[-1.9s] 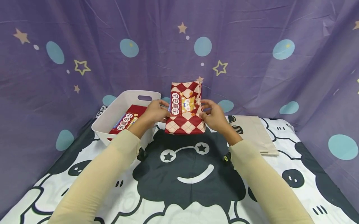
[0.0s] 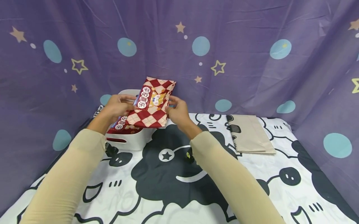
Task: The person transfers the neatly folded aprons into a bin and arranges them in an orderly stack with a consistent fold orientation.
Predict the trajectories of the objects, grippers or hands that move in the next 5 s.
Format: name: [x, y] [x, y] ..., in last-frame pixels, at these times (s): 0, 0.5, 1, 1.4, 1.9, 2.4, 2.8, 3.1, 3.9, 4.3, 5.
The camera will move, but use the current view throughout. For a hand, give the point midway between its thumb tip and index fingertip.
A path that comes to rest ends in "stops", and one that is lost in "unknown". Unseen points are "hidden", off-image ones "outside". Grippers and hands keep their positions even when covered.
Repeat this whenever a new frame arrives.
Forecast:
red argyle folded apron: [153, 103] [144, 103] [139, 105] [135, 107] [132, 109] [133, 119] stops
left hand: [133, 103] [126, 103] [121, 105] [118, 106] [114, 107] [114, 107] [116, 107] [119, 107] [138, 104] [149, 104] [162, 106]
right hand: [163, 101] [156, 104] [150, 106] [146, 108] [142, 110] [143, 110] [144, 108] [149, 107] [171, 105] [187, 105] [215, 104]

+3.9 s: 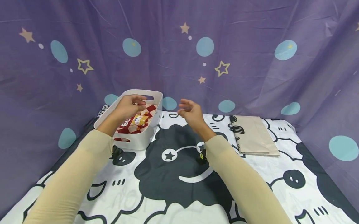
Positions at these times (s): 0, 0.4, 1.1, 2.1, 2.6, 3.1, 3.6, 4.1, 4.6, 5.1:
left hand: [142, 103] [152, 104] [166, 106] [194, 119] [206, 125] [214, 129] [221, 132] [230, 135] [235, 136] [235, 137]
right hand: [175, 105] [190, 105] [218, 104] [249, 112] [263, 118] [269, 124] [266, 130] [265, 135] [264, 135] [262, 137]

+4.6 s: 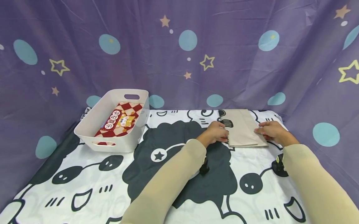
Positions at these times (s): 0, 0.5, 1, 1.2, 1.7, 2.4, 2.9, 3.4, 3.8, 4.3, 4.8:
beige folded apron with black print: [241, 128] [241, 128] [242, 125] [241, 122] [238, 119] [231, 114] [221, 114] [212, 115] [205, 116] [196, 117] [187, 116]
left hand: [223, 131] [224, 132] [224, 130] [222, 128] [218, 124] [210, 120] [201, 119] [192, 121] [185, 121] [175, 122] [166, 122]
right hand: [252, 128] [250, 130] [250, 126] [249, 124] [247, 120] [240, 115] [232, 115] [224, 116] [217, 116] [209, 118] [200, 116]

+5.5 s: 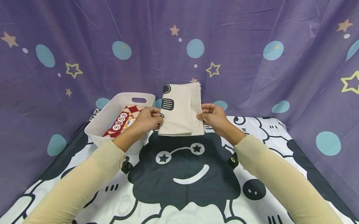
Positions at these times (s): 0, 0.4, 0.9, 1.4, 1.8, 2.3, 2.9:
beige folded apron with black print: [182, 110] [174, 104] [164, 100] [152, 100] [144, 102] [136, 105] [129, 110]
left hand: [158, 116] [150, 111] [142, 107] [130, 105] [123, 106] [116, 107] [110, 111]
right hand: [194, 111] [186, 106] [177, 100] [165, 100] [155, 101] [147, 105] [140, 112]

